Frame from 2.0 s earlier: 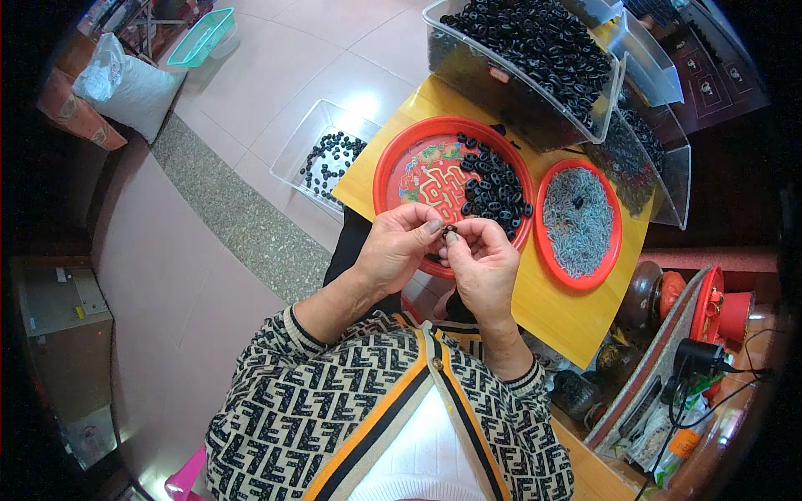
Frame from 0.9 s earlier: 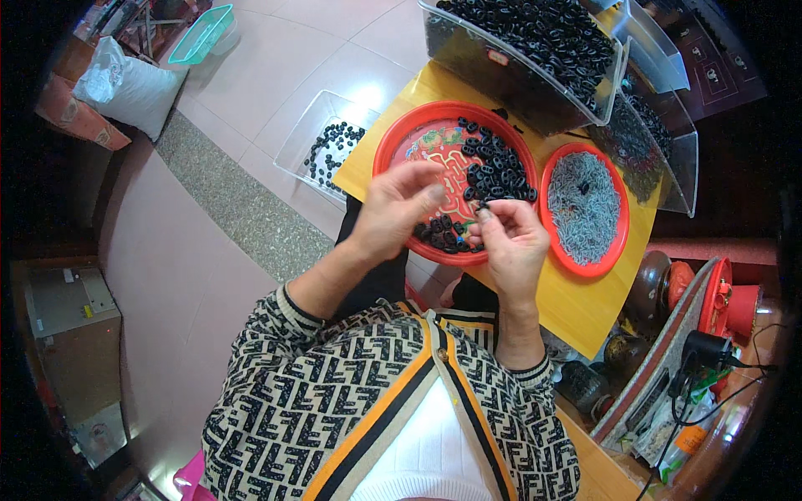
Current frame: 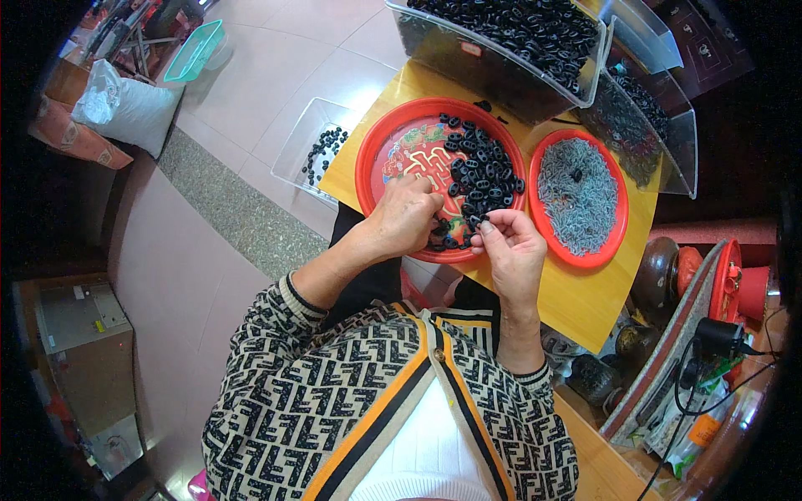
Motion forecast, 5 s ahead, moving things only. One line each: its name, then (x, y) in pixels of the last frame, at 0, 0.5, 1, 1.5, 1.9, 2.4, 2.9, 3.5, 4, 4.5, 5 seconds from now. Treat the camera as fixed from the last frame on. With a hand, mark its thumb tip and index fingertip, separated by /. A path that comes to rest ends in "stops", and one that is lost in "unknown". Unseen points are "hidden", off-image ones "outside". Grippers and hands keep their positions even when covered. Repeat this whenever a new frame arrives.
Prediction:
small black plastic plunger: (482, 220) (466, 217) (450, 214) (452, 211) (448, 217) (442, 221) (440, 222) (436, 224) hidden hidden hidden
black oval cord-lock shell: hidden (444, 210) (435, 226) (433, 222) (421, 217) (423, 218) (427, 222) (427, 226) (433, 234) (430, 233) hidden
left hand: (432, 222)/(432, 212) (438, 208)/(447, 201) (434, 232)/(443, 218) (427, 227)/(439, 212) (413, 215)/(418, 202) (416, 224)/(425, 204) (423, 232)/(430, 208) (421, 234)/(432, 214) (428, 242)/(440, 222) (425, 237)/(437, 220) (396, 230)/(397, 191)
right hand: (485, 223)/(485, 216) (469, 223)/(470, 214) (455, 220)/(454, 210) (458, 218)/(456, 208) (451, 219)/(451, 210) (445, 223)/(447, 216) (443, 225)/(444, 218) (440, 228)/(440, 221) (442, 233)/(439, 226) (439, 229)/(434, 224) (488, 176)/(487, 172)

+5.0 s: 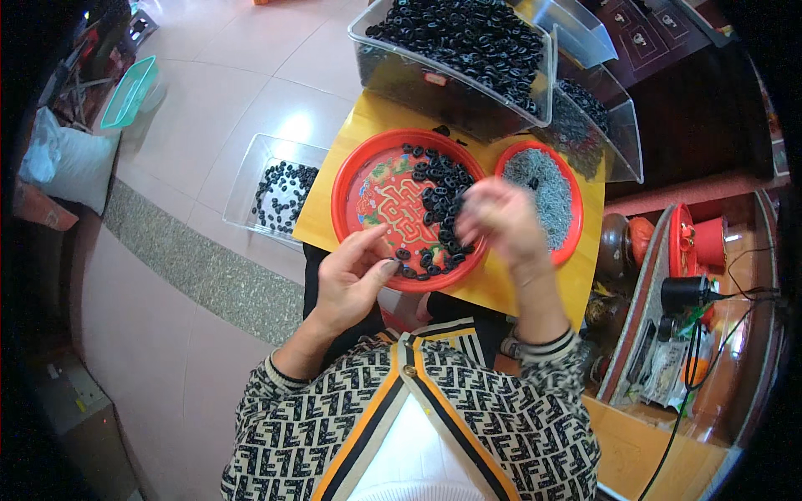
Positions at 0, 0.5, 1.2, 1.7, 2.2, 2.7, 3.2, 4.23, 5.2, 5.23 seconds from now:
small black plastic plunger: hidden hidden hidden hidden hidden (439, 255) (442, 233) (432, 241) (440, 245) (439, 243)
left hand: (390, 266)/(387, 228) (340, 263)/(337, 247) (351, 208)/(351, 193) (351, 192)/(348, 184) (343, 192)/(349, 186) (348, 200)/(347, 185) (421, 239)/(420, 234) (418, 239)/(422, 237) (431, 243)/(431, 244) (430, 243)/(431, 243)
right hand: (473, 203)/(471, 199) (465, 238)/(464, 232) (442, 263)/(438, 256) (435, 259)/(434, 253) (453, 254)/(450, 247) (443, 257)/(440, 251) (445, 235)/(440, 227) (432, 249)/(434, 244) (438, 251)/(439, 250) (437, 249)/(439, 249)

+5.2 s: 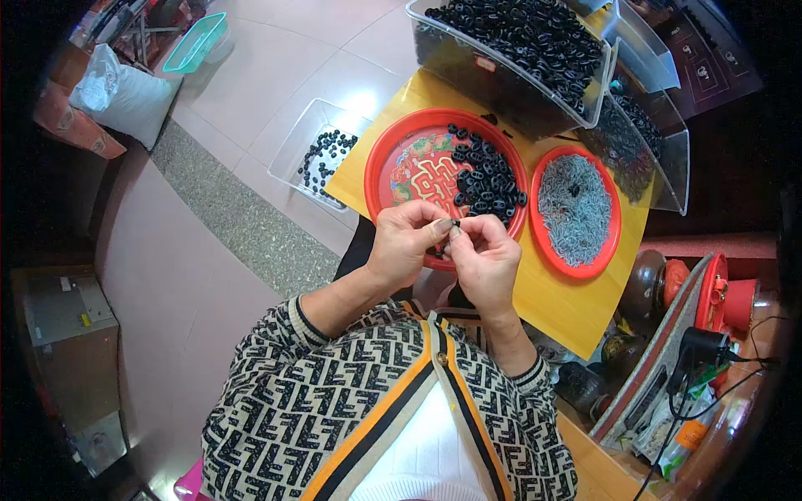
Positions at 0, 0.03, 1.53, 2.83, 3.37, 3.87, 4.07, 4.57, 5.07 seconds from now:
small black plastic plunger: (456, 224) (456, 222) (477, 226) (459, 229) (455, 232) (453, 233) hidden hidden hidden
left hand: (447, 221)/(448, 221) (447, 220)/(448, 220) (445, 238)/(450, 228) (436, 235)/(441, 215) (439, 240)/(448, 221) (438, 239)/(448, 224) (440, 247)/(451, 229) (438, 247)/(449, 234) (437, 238)/(445, 221)
right hand: (454, 229)/(455, 230) (454, 228)/(455, 229) (481, 228)/(482, 225) (462, 233)/(463, 228) (457, 235)/(459, 232) (457, 239)/(453, 236) (459, 246)/(455, 235) (455, 246)/(451, 234) (455, 232)/(449, 223)

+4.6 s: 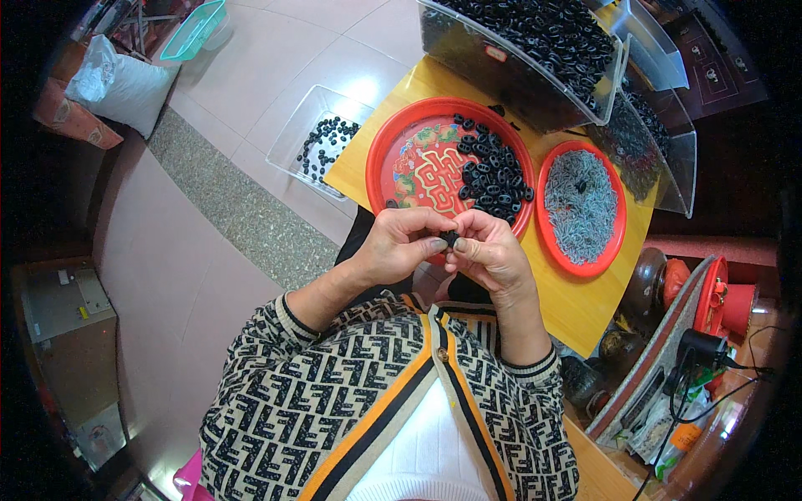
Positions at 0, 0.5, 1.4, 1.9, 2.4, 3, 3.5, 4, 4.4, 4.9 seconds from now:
left hand: (442, 242)/(453, 229) (441, 233)/(449, 216) (449, 246)/(442, 233) (451, 251)/(444, 231) (419, 235)/(415, 219) (416, 234)/(412, 226) (443, 272)/(450, 258) (412, 234)/(410, 226) (409, 230)/(406, 224) (438, 230)/(441, 227)
right hand: (460, 242)/(455, 230) (460, 228)/(454, 218) (461, 224)/(458, 222) (460, 226)/(455, 228) (662, 149)/(653, 142) (509, 261)/(515, 253) (457, 258)/(454, 265) (489, 240)/(489, 233) (478, 244)/(477, 236) (465, 208)/(457, 202)

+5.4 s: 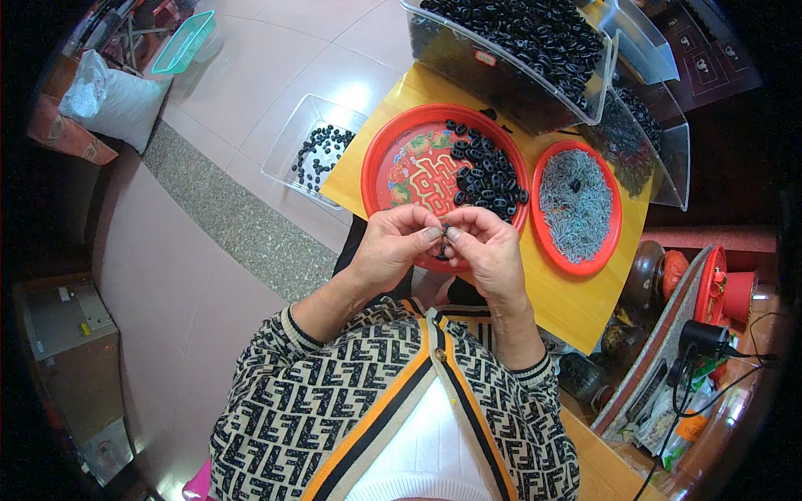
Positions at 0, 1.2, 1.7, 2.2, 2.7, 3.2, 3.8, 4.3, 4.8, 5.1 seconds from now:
small black plastic plunger: (444, 230) (448, 228) (449, 231) (497, 219) (495, 230) (473, 218) (465, 212) stops
left hand: (435, 229)/(438, 226) (434, 227)/(438, 224) (442, 232)/(444, 232) (430, 213)/(433, 203) (445, 242)/(455, 232) (452, 235)/(461, 219) (448, 228)/(455, 212) (442, 229)/(448, 214) (442, 236)/(450, 221) (441, 232)/(448, 214)
right hand: (452, 228)/(448, 224) (450, 234)/(448, 226) (451, 239)/(450, 232) (499, 221)/(498, 216) (497, 232)/(495, 226) (482, 221)/(477, 213) (472, 217)/(469, 210) stops

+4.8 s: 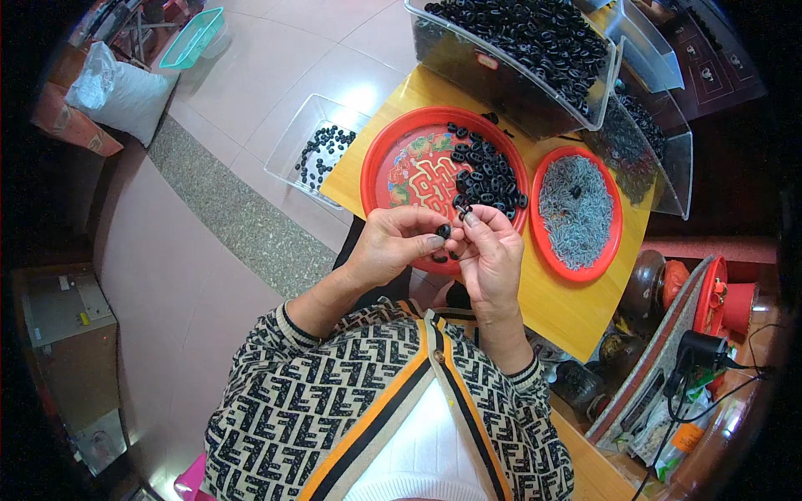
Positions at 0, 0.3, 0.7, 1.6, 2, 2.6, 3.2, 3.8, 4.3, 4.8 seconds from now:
small black plastic plunger: (465, 212) (461, 212) (458, 227) (452, 231) (448, 232) (444, 233) hidden hidden hidden hidden
black oval cord-lock shell: (444, 232) (439, 228) (431, 226) (432, 231) (433, 232) (434, 234) (442, 248) (446, 239) hidden hidden
left hand: (439, 237)/(447, 223) (438, 234)/(445, 216) (428, 238)/(433, 213) (436, 246)/(437, 218) (436, 246)/(437, 219) (435, 247)/(439, 224) (438, 259)/(448, 238) (442, 255)/(450, 233) (397, 244)/(396, 228) (403, 249)/(402, 242)
right hand: (475, 216)/(470, 208) (471, 216)/(466, 208) (461, 230)/(461, 226) (452, 235)/(454, 232) (451, 236)/(451, 232) (452, 237)/(448, 230) (453, 252)/(449, 238) (451, 244)/(451, 234) (632, 152)/(625, 149) (482, 243)/(483, 236)

